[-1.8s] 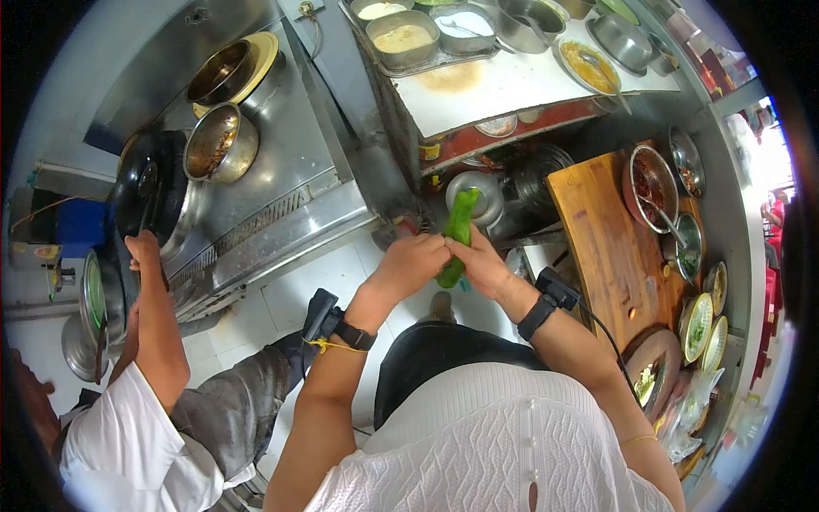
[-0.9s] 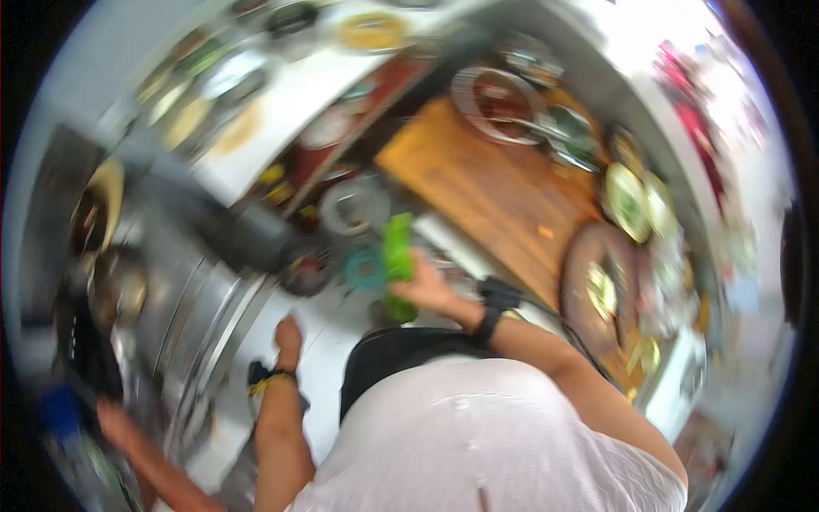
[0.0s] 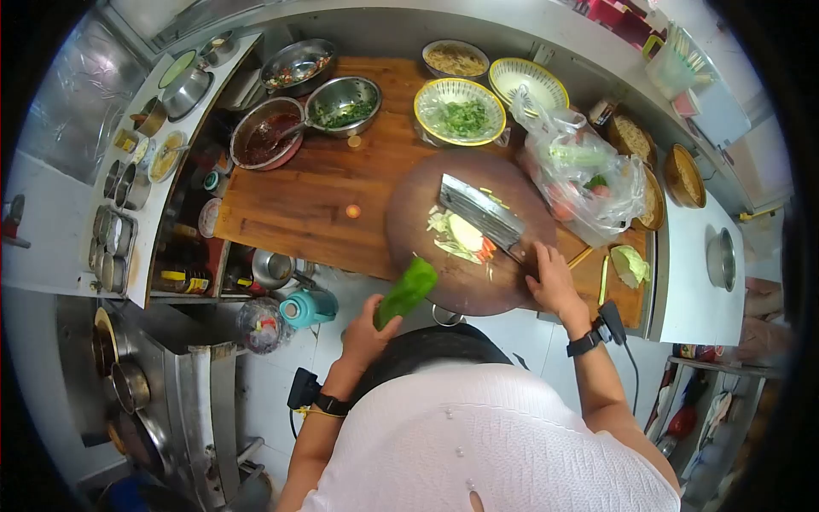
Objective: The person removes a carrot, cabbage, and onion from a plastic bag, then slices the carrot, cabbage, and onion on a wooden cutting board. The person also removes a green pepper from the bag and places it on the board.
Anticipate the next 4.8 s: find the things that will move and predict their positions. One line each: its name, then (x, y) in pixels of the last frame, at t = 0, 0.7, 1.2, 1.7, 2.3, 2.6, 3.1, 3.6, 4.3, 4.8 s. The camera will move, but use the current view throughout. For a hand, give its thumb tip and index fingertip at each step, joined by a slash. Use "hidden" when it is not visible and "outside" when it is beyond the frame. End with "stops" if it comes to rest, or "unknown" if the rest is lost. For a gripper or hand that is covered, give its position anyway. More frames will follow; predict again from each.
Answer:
long green pepper: (404, 293) (417, 267) (423, 262) (331, 250) (334, 218) stops
cleaver with wooden handle: (486, 218) (457, 258) (436, 265) (438, 271) (492, 272) (482, 249) (451, 259) (444, 241) (450, 260) (445, 260)
cut section of green pepper: hidden hidden hidden (428, 242) (437, 238) (432, 250) (435, 250) (431, 258) (443, 257) (440, 257)
left hand: (398, 320)/(381, 295) (412, 293)/(395, 276) (415, 288)/(401, 285) (342, 259)/(330, 255) (431, 248)/(418, 235) (426, 255)/(423, 259) (427, 257)/(425, 263) (417, 273)/(411, 270) (431, 269)/(434, 260) (429, 269)/(432, 260)
right hand: (527, 275)/(531, 242) (497, 298)/(497, 274) (485, 298)/(482, 290) (471, 300)/(472, 289) (525, 320)/(528, 304) (515, 305)/(519, 288) (493, 302)/(494, 292) (478, 286)/(480, 275) (484, 288)/(482, 279) (484, 290)/(481, 282)

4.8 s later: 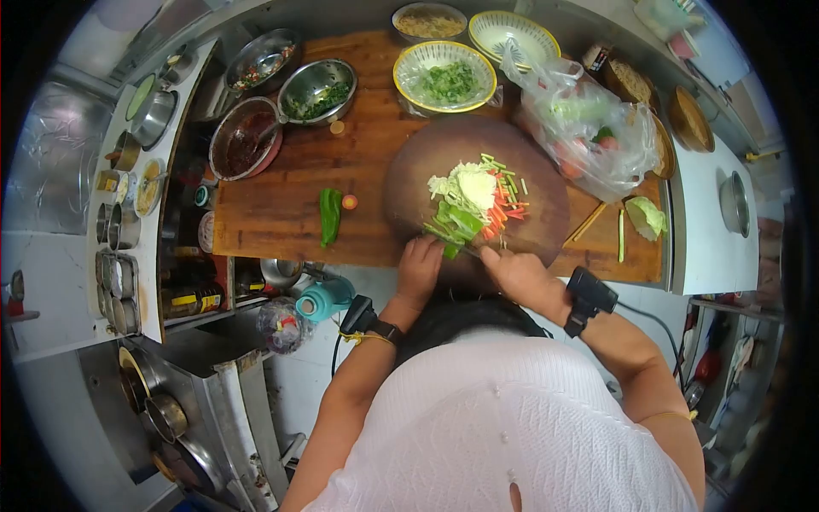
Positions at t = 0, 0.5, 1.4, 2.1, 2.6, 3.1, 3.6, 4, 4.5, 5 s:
cleaver with wooden handle: (454, 242) (458, 246) (449, 246) (458, 254) (456, 254) (457, 259) (463, 253) (463, 277) (491, 230) (480, 227)
cut section of green pepper: (449, 239) (450, 241) (448, 243) (445, 249) (448, 246) (450, 244) (454, 237) (468, 239) (431, 199) (466, 250)
left hand: (439, 252)/(441, 243) (439, 253)/(439, 246) (438, 256)/(437, 250) (432, 268)/(438, 256) (436, 266)/(442, 256) (440, 266)/(442, 260) (434, 270)/(440, 264) (464, 217)/(474, 213) (417, 205)/(412, 184) (457, 264)/(453, 247)
right hand: (500, 269)/(496, 261) (510, 275)/(505, 266) (504, 278)/(503, 267) (503, 281)/(501, 271) (505, 280)/(500, 271) (505, 283)/(503, 275) (511, 287)/(509, 274) (500, 295)/(502, 287) (533, 270)/(539, 258) (523, 272)/(529, 259)

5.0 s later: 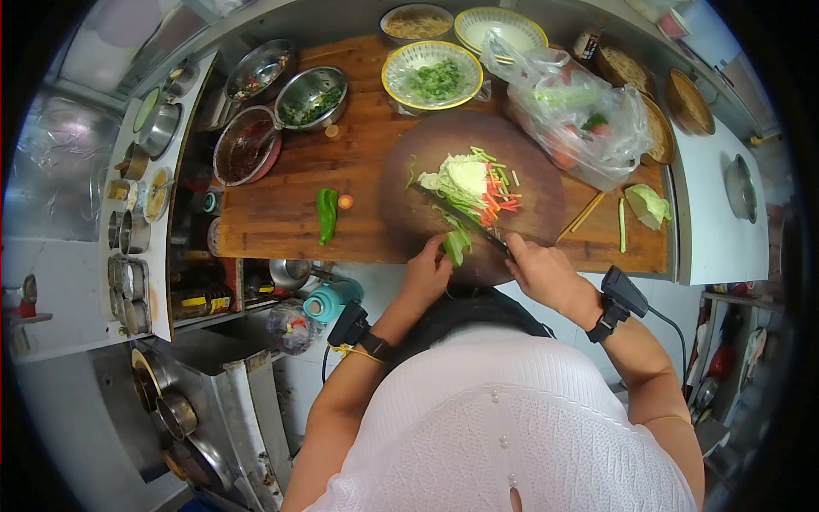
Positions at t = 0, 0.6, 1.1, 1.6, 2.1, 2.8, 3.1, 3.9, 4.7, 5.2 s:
cleaver with wooden handle: (466, 219) (460, 230) (454, 226) (450, 228) (453, 226) (447, 222) (449, 224) (453, 224) (472, 235) (486, 235)
cut section of green pepper: (456, 243) (463, 244) (462, 245) (465, 244) (468, 242) (464, 242) (465, 239) (465, 223) (472, 206) (472, 206)
left hand: (449, 258)/(445, 241) (454, 267)/(460, 256) (454, 269)/(460, 258) (454, 262)/(461, 251) (454, 254)/(462, 244) (449, 254)/(456, 245) (449, 252)/(457, 243) (454, 243)/(456, 236) (441, 179)/(442, 169) (479, 204)/(492, 169)
right hand: (512, 262)/(517, 249) (515, 264)/(514, 255) (510, 259)/(505, 247) (503, 259)/(500, 250) (505, 262)/(504, 251) (501, 264)/(497, 250) (498, 263)/(496, 250) (500, 258)/(503, 250) (539, 258)/(532, 248) (533, 274)/(530, 268)

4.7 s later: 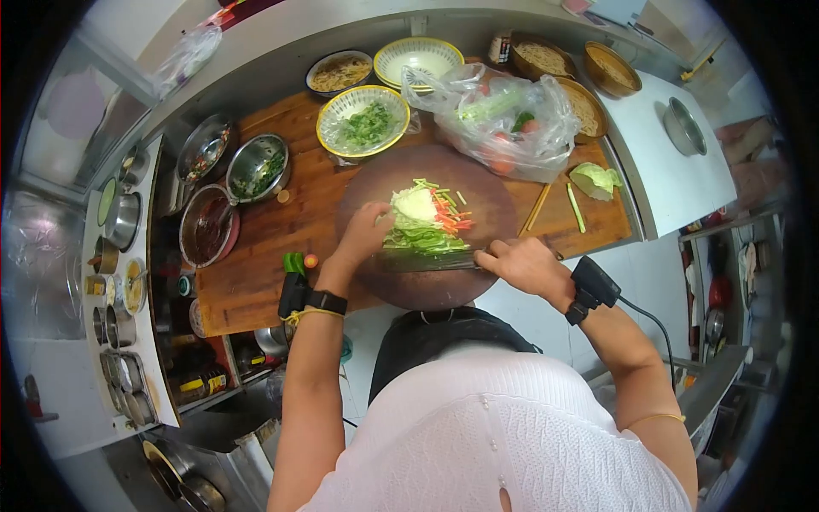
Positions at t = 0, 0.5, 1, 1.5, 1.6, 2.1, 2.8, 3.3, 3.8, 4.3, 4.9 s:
cleaver with wooden handle: (431, 262) (442, 259) (570, 247) (620, 232) (618, 231) (614, 219) (605, 216) (582, 219) (546, 231) (524, 250) (496, 250)
red onion: hidden hidden hidden hidden hidden hidden (515, 110) (534, 212) (499, 249) (472, 263) (455, 263)
left hand: (391, 218)/(391, 208) (431, 232)/(435, 196) (469, 177)/(470, 172) (523, 136)/(517, 129) (521, 139)/(513, 132) (520, 144)/(511, 136) (511, 133)/(499, 85) (541, 226)/(504, 193) (506, 276)/(507, 240) (483, 276)/(457, 265) (460, 268)/(434, 269)
right hand: (499, 265)/(489, 258) (496, 281)/(492, 277) (585, 286)/(591, 276) (631, 272)/(637, 263) (630, 272)/(634, 264) (626, 260)/(632, 251) (622, 253)/(626, 244) (610, 255)/(613, 241) (587, 253)/(585, 236) (574, 257)/(568, 241) (565, 247)/(563, 237)

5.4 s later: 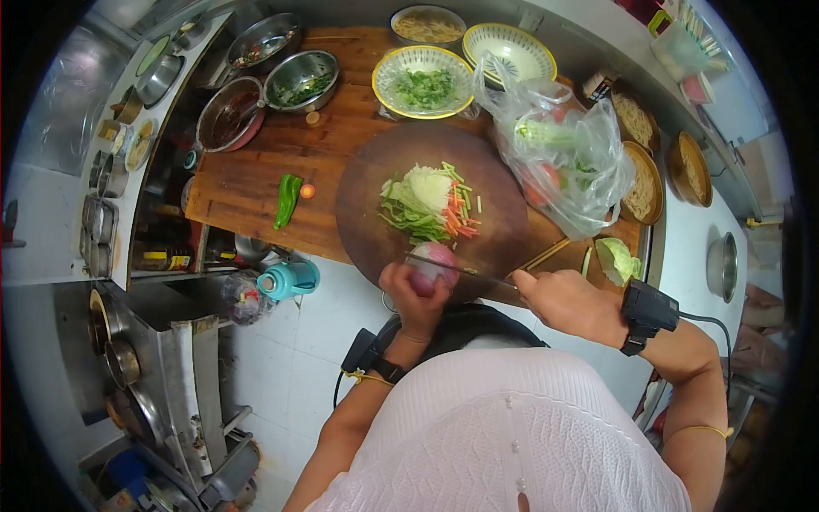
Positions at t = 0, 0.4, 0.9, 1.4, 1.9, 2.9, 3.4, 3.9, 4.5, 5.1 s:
cleaver with wooden handle: (463, 271) (448, 266) (433, 261) (456, 257) (498, 251) (619, 315) (561, 277) (646, 312) (680, 296) (680, 296)
red onion: (433, 268) (430, 266) (424, 281) (412, 296) (380, 288) (542, 187) (579, 162) stops
cabbage wedge: (614, 260) (614, 260) (614, 260) (614, 260) (614, 260) (614, 260) (614, 260) (614, 260) (614, 256) (677, 185)
left hand: (438, 278)/(409, 266) (434, 277)/(403, 267) (428, 293)/(396, 278) (400, 300)/(395, 280) (360, 297)/(371, 251) (489, 174)/(490, 166) (284, 217)/(275, 207) (455, 259)/(453, 242) (445, 266)/(434, 261) (327, 227)/(311, 211)
right hand: (535, 297)/(533, 288) (503, 283)/(497, 272) (475, 274)/(468, 259) (506, 284)/(509, 268) (533, 302)/(542, 280) (593, 358)/(605, 351) (564, 335)/(570, 317) (612, 350)/(631, 340) (624, 280)/(644, 257) (692, 213)/(676, 178)

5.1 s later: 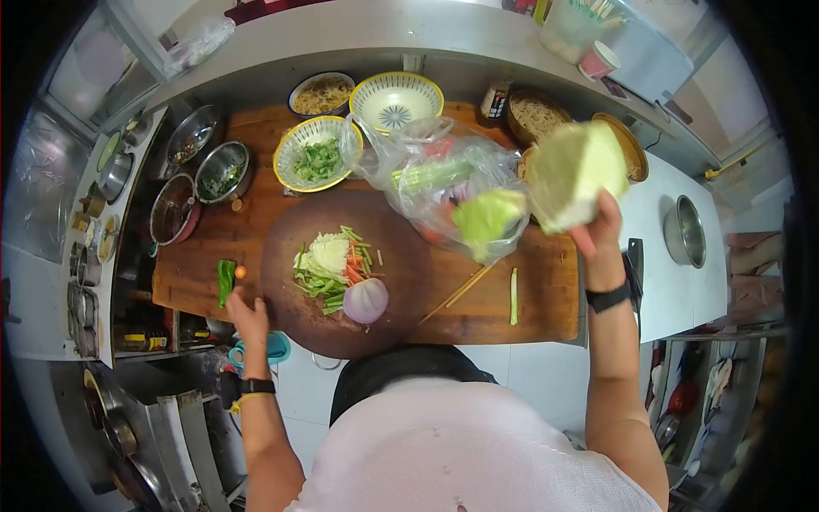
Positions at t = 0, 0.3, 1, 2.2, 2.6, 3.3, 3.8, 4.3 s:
long green pepper: (225, 280) (226, 274) (477, 222) (501, 222) (482, 176) (490, 189) hidden hidden
cabbage wedge: (576, 174) (465, 180) (479, 220) (491, 210) (494, 189) (480, 180) stops
clear plastic bag of vegetables: (450, 189) (450, 189) (450, 189) (465, 185) (480, 191) (470, 183) (465, 181) (452, 181)
left hand: (258, 302)/(242, 289) (240, 291)/(214, 272) (471, 244)/(468, 209) (486, 236)/(507, 199) (483, 207)/(485, 153) (470, 196)/(490, 166) (484, 226)/(492, 210) (473, 228)/(477, 220)
right hand: (594, 198)/(572, 167) (468, 201)/(477, 157) (495, 245)/(507, 204) (538, 258)/(552, 259) (575, 236)/(567, 235) (532, 214)/(531, 217) (494, 260)/(491, 248) (514, 215)/(514, 221)

